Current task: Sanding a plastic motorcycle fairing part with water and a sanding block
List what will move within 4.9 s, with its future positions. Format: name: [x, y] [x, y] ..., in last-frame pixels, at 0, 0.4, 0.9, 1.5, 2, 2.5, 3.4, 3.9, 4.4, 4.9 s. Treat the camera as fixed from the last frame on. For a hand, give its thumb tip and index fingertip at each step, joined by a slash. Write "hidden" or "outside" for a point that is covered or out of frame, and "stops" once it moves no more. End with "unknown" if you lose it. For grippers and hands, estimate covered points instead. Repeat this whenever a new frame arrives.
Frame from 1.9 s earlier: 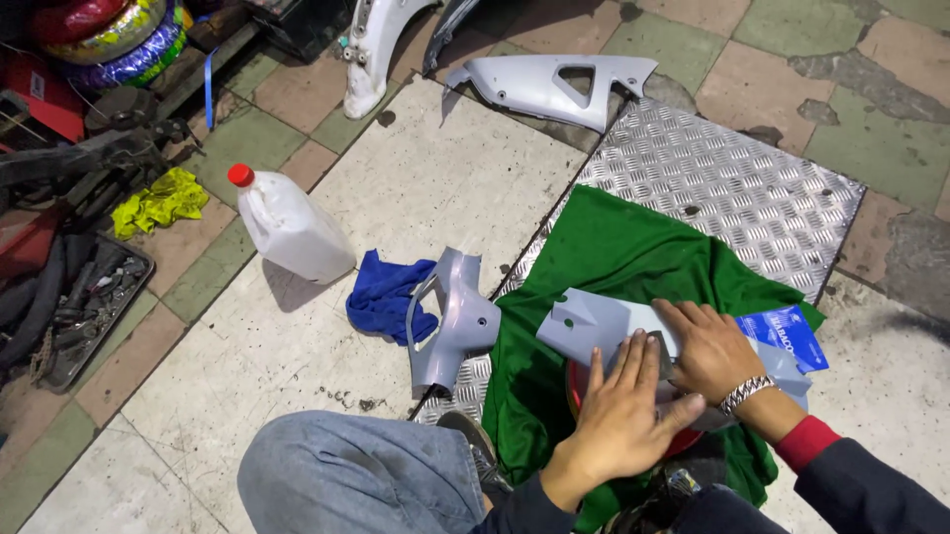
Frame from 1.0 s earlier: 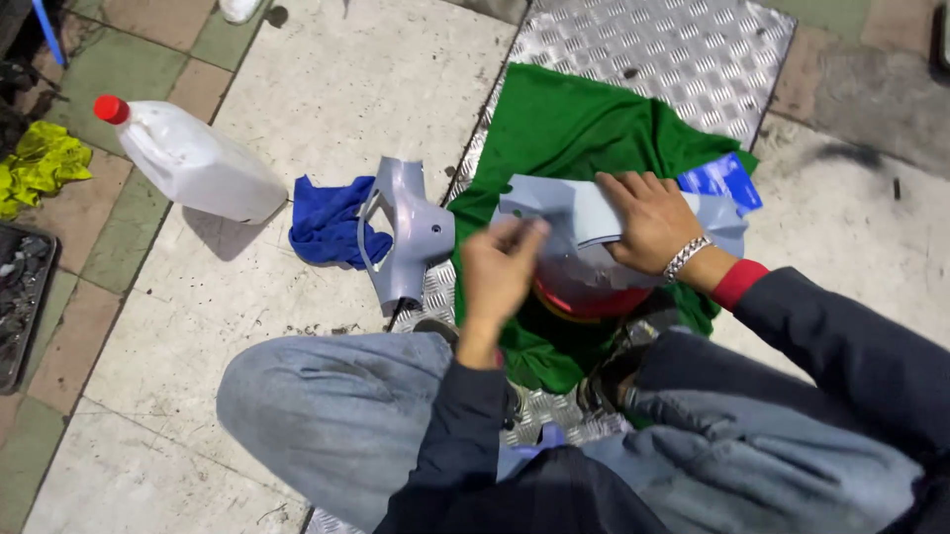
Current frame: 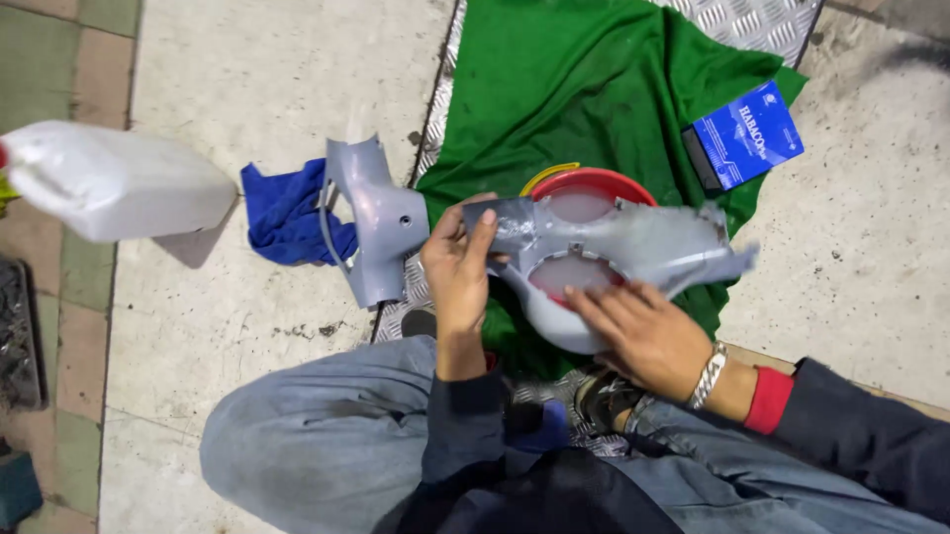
small dark sandpaper piece: [500, 225] [467, 246] hidden hidden hidden hidden outside outside hidden hidden
left hand: [491, 213]/[489, 195] [447, 245]/[442, 228] unknown
right hand: [599, 357]/[573, 296] [589, 388]/[578, 289] unknown

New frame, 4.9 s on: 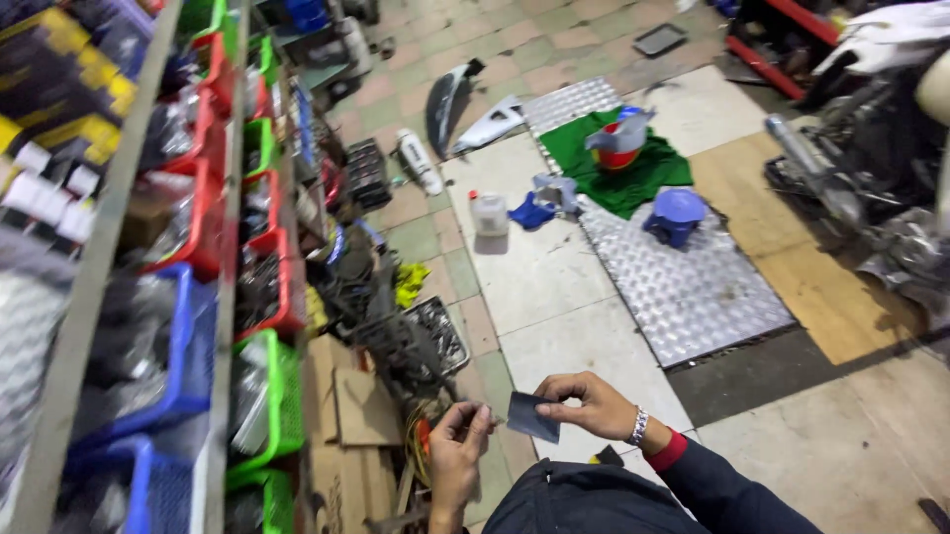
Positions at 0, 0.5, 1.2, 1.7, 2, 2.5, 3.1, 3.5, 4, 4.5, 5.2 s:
small dark sandpaper piece: [533, 417] [691, 268] [856, 148] [913, 131] [912, 122] [767, 110] [708, 54] [691, 41] [664, 65] [623, 137] [612, 120]
left hand: [486, 409]/[488, 415] [489, 280]/[496, 283] [537, 172]/[544, 189] [564, 181]/[571, 192] [586, 136]/[599, 146] [717, 83]/[716, 89] [710, 47]/[702, 60] [688, 36]/[683, 48] [661, 66]/[663, 67] [625, 135]/[622, 139] [611, 119]/[608, 122]
right hand: [537, 410]/[555, 419] [699, 267]/[699, 282] [860, 144]/[834, 154] [919, 129]/[899, 128] [920, 120]/[909, 114] [773, 103]/[762, 115] [711, 46]/[713, 59] [692, 36]/[697, 43] [666, 61]/[671, 65] [640, 116]/[634, 113] [632, 149]/[628, 150]

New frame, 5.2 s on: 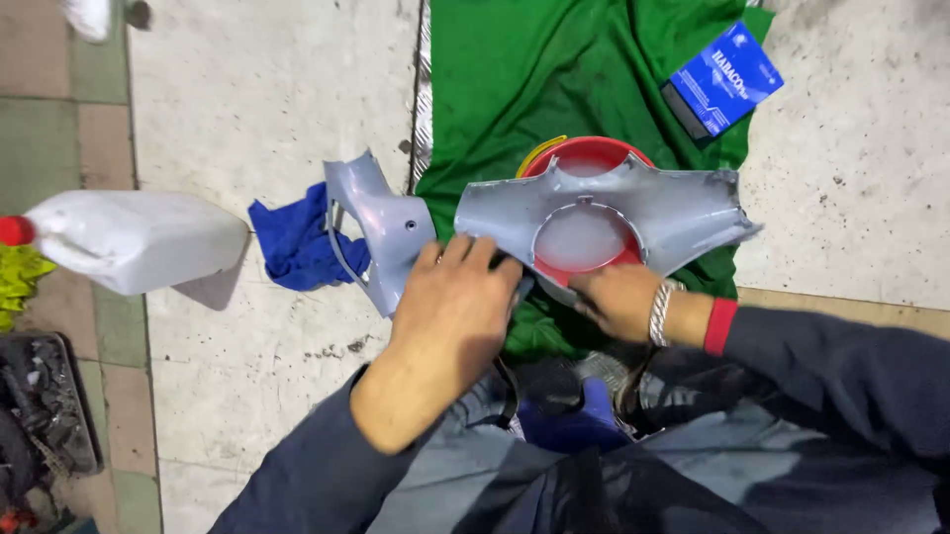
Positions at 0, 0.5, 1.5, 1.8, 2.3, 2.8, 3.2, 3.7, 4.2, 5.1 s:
grey plastic headlight fairing with pale sanded patch: [597, 215] [577, 227] [634, 204] [642, 227] [626, 216] [644, 250] [627, 221] [642, 258] [654, 292] [672, 221]
small dark sandpaper piece: [518, 286] [566, 203] hidden hidden hidden hidden hidden [586, 249] [574, 218] [582, 214]
left hand: [516, 287]/[504, 281] [550, 200]/[537, 181] [538, 215]/[527, 205] [557, 252]/[546, 244] [547, 215]/[539, 204] [569, 226]/[559, 222] [531, 223]/[535, 214] [608, 271]/[597, 229] [616, 270]/[572, 214] [598, 249]/[584, 206]
right hand: [579, 310]/[574, 291] [578, 296]/[567, 199] [633, 265]/[669, 160] [636, 238]/[667, 171] [638, 268]/[655, 171] [643, 319]/[622, 225] [640, 260]/[659, 180] [626, 294]/[652, 220] [596, 336]/[621, 260] [631, 254]/[624, 202]

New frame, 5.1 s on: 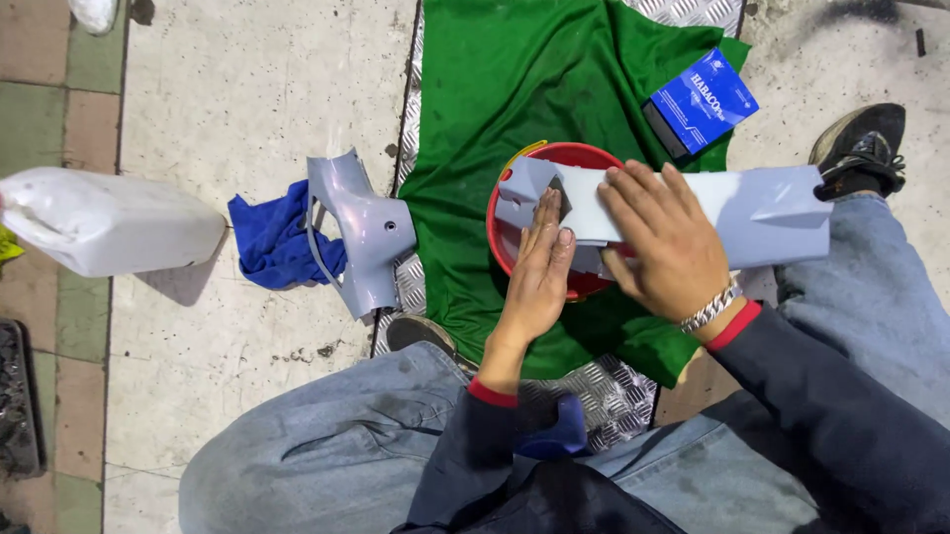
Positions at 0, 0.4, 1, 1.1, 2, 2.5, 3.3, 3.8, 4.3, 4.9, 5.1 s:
grey plastic headlight fairing with pale sanded patch: [646, 212] [642, 215] [639, 230] [636, 228] [641, 234] [668, 233] [655, 223] [673, 226] [655, 227] [630, 269] [625, 274]
small dark sandpaper piece: [557, 200] [545, 184] [545, 180] [543, 182] [550, 172] [558, 186] [557, 168] [584, 204] [583, 198] [563, 176] [562, 180]
left hand: [571, 234]/[560, 194] [549, 225]/[551, 188] [551, 205]/[544, 172] [544, 206]/[543, 179] [548, 176]/[551, 163] [548, 188]/[560, 183] [548, 187]/[559, 170] [587, 229]/[588, 209] [579, 239]/[583, 197] [544, 199]/[552, 185] [546, 199]/[550, 187]
right hand: [604, 242]/[597, 185] [573, 253]/[572, 206] [563, 257]/[566, 213] [559, 258]/[563, 212] [554, 263]/[563, 214] [563, 259]/[572, 213] [572, 251]/[584, 201] [623, 245]/[624, 175] [725, 157]/[686, 122] [660, 294]/[646, 268] [647, 301]/[635, 273]

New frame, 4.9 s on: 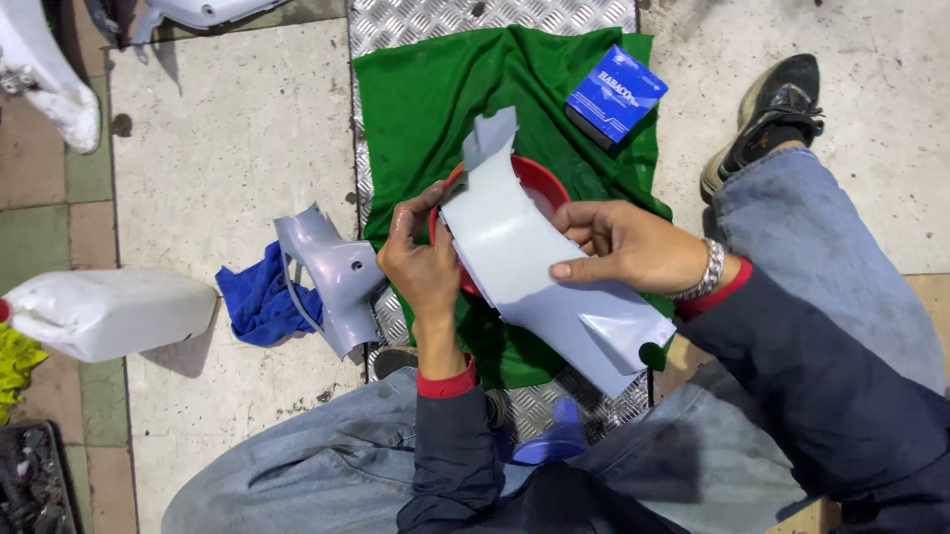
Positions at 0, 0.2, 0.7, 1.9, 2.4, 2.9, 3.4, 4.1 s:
grey plastic headlight fairing with pale sanded patch: [527, 255] [522, 260] [545, 224] [504, 249] [440, 217] [505, 254] [507, 252] [508, 240]
small dark sandpaper piece: [450, 187] [447, 190] [392, 207] [418, 218] [249, 304] [318, 264] [439, 225] [575, 258]
left hand: [441, 211]/[440, 196] [440, 210]/[435, 199] [397, 218]/[383, 206] [418, 219]/[411, 216] [253, 301]/[240, 297] [322, 260]/[312, 267] [442, 229]/[430, 222] [434, 267]/[473, 236]
right hand: [554, 271]/[543, 251] [543, 280]/[534, 258] [536, 204]/[522, 211] [532, 282]/[505, 188] [492, 269]/[510, 190] [569, 269]/[555, 189] [569, 227]/[543, 164] [579, 246]/[573, 235]

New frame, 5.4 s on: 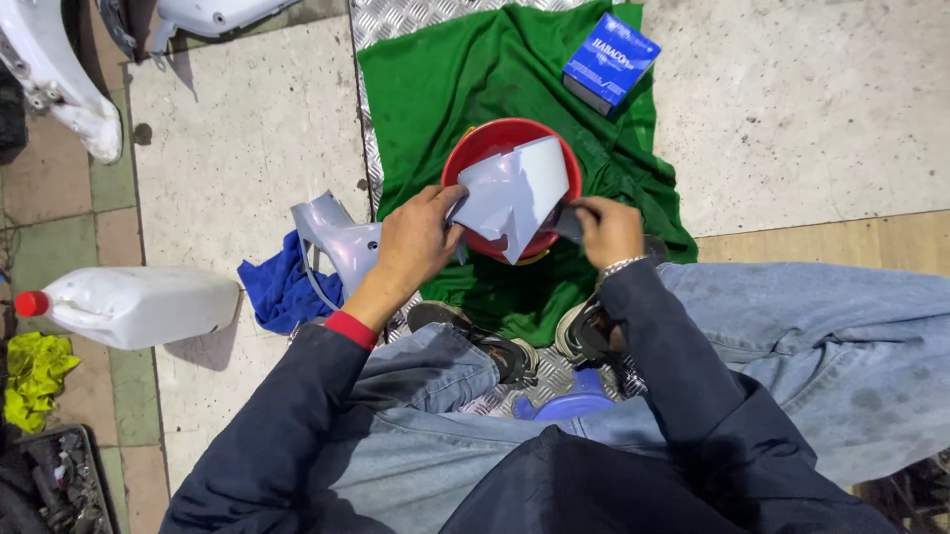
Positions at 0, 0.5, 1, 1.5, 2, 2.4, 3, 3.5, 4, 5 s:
grey plastic headlight fairing with pale sanded patch: [509, 196] [518, 201] [521, 194] [515, 184] [515, 184] [518, 181] [522, 184] [522, 184] [522, 183] [530, 183]
small dark sandpaper piece: [567, 223] [533, 221] [538, 186] [542, 209] [539, 223] [542, 205] [544, 233] [542, 245] [547, 273] [553, 244]
left hand: [456, 226]/[464, 192] [473, 239]/[488, 192] [524, 232]/[494, 213] [495, 211]/[488, 195] [495, 210]/[482, 193] stops
right hand: [579, 211]/[572, 203] [532, 244]/[522, 225] [536, 241]/[525, 199] [535, 272]/[530, 225] [530, 286]/[530, 235] [521, 265]/[529, 214] [522, 300]/[532, 243] [531, 281]/[534, 234] [547, 287]/[552, 253] [546, 246]/[550, 229]

